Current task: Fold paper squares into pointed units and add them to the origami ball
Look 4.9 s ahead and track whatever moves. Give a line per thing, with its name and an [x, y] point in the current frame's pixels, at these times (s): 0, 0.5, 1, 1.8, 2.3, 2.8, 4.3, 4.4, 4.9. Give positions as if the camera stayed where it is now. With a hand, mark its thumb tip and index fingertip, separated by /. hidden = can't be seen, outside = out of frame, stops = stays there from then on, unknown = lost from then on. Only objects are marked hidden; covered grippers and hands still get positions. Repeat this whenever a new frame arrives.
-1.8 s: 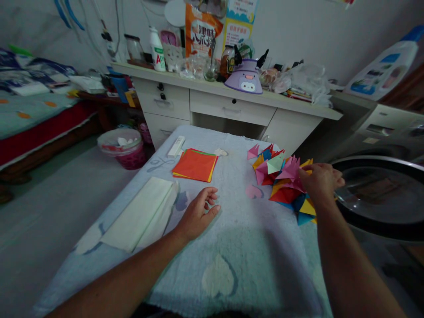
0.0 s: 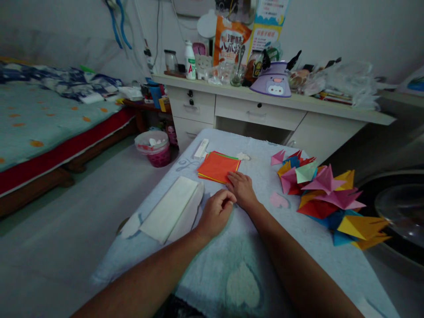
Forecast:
orange paper square: [219, 167] [220, 167] [244, 160] [250, 203] [247, 211] [247, 211] [248, 209] [248, 209] [249, 218]
left hand: [230, 203]/[235, 203] [232, 209]/[240, 210] [230, 202]/[230, 189] [231, 196]/[226, 188] [226, 205]/[229, 189] [224, 206]/[232, 200] [234, 223]/[239, 226] [237, 224]/[241, 221] [229, 226]/[237, 228]
right hand: [227, 183]/[225, 177] [234, 179]/[228, 177] [257, 168]/[254, 169] [277, 205]/[279, 205] [272, 214]/[269, 200] [273, 225]/[258, 205] [262, 224]/[256, 218] [262, 222]/[256, 218] [257, 234]/[250, 222]

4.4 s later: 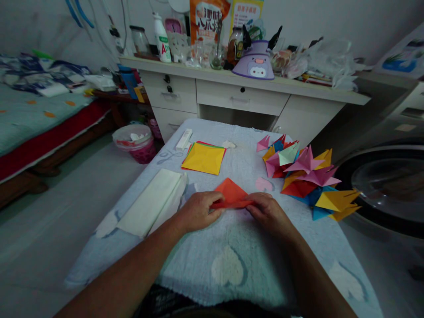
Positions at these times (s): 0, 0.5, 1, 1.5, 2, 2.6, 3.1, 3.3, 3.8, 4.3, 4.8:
left hand: [221, 211]/[225, 207] [214, 214]/[222, 215] [217, 204]/[221, 194] [214, 197]/[219, 185] [214, 197]/[220, 191] [226, 203]/[231, 201] [211, 201]/[219, 198] [214, 199]/[221, 198] [216, 213]/[220, 210] [204, 217]/[207, 213] [206, 217]/[201, 217]
right hand: [247, 206]/[241, 203] [243, 218]/[234, 208] [248, 205]/[247, 205] [248, 200]/[249, 191] [247, 199]/[248, 193] [242, 201]/[238, 201] [233, 203]/[236, 200] [233, 203]/[236, 199] [224, 201]/[236, 196] [233, 201]/[246, 191] [254, 202]/[262, 187]

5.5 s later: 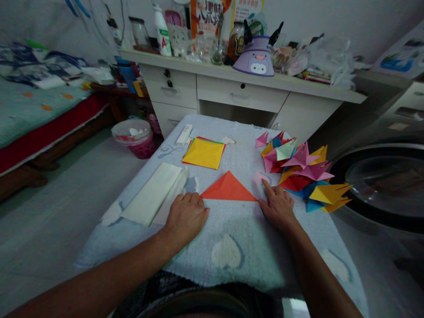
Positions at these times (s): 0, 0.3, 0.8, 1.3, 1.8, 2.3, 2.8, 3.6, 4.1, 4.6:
orange paper square: [229, 188] [229, 188] [231, 187] [235, 199] [238, 190] [239, 185] [234, 194] stops
left hand: [206, 208]/[199, 207] [202, 203]/[196, 200] [217, 195]/[220, 179] [213, 198]/[219, 202] [218, 198]/[225, 196] [225, 200]/[230, 198] [218, 200]/[221, 202] [217, 205]/[218, 207] [219, 200]/[218, 200] [216, 196]/[226, 184]
right hand: [260, 198]/[264, 180] [264, 194]/[262, 182] [244, 197]/[244, 189] [253, 186]/[253, 178] [250, 189]/[254, 176] [249, 190]/[249, 181] [255, 195]/[245, 187] [249, 203]/[239, 199] [245, 199]/[245, 204] [246, 199]/[243, 189]

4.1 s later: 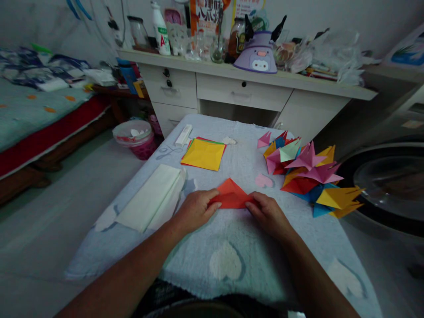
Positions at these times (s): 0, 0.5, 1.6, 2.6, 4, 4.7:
orange paper square: [231, 195] [233, 197] [231, 198] [232, 199] [237, 203] [238, 205]
left hand: [218, 204]/[218, 204] [215, 199]/[226, 187] [222, 204]/[223, 201] [222, 203]/[225, 198] [231, 200]/[229, 206] [231, 199]/[225, 210]
right hand: [247, 203]/[247, 208] [247, 202]/[244, 192] [246, 205]/[238, 200] [246, 205]/[239, 200] [243, 198]/[243, 203] [244, 197]/[245, 207]

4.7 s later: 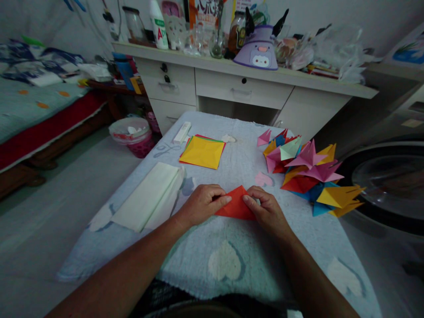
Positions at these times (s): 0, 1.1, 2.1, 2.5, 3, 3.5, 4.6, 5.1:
orange paper square: [237, 204] [241, 208] [230, 190] [229, 191] [226, 190] stops
left hand: [231, 198]/[224, 209] [231, 202]/[228, 208] [218, 185]/[217, 189] [218, 187]/[217, 188] [213, 185]/[213, 181] [217, 220]/[218, 206] [213, 222]/[218, 215] [198, 203]/[203, 190]
right hand: [243, 196]/[245, 206] [245, 193]/[244, 200] [243, 199]/[244, 192] [244, 198]/[238, 194] [236, 209]/[225, 207] [230, 212]/[222, 204] stops

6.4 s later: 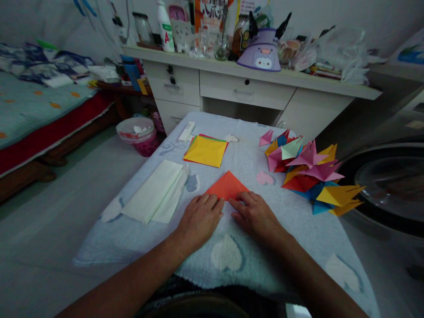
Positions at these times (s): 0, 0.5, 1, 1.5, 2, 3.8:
left hand: [221, 213]/[223, 204] [214, 214]/[214, 206] [209, 215]/[208, 208] [220, 197]/[219, 172] [221, 196]/[223, 172] [213, 186]/[220, 169]
right hand: [234, 214]/[229, 202] [259, 214]/[254, 203] [269, 209]/[262, 206] [247, 197]/[248, 178] [246, 197]/[247, 176] [241, 209]/[234, 207]

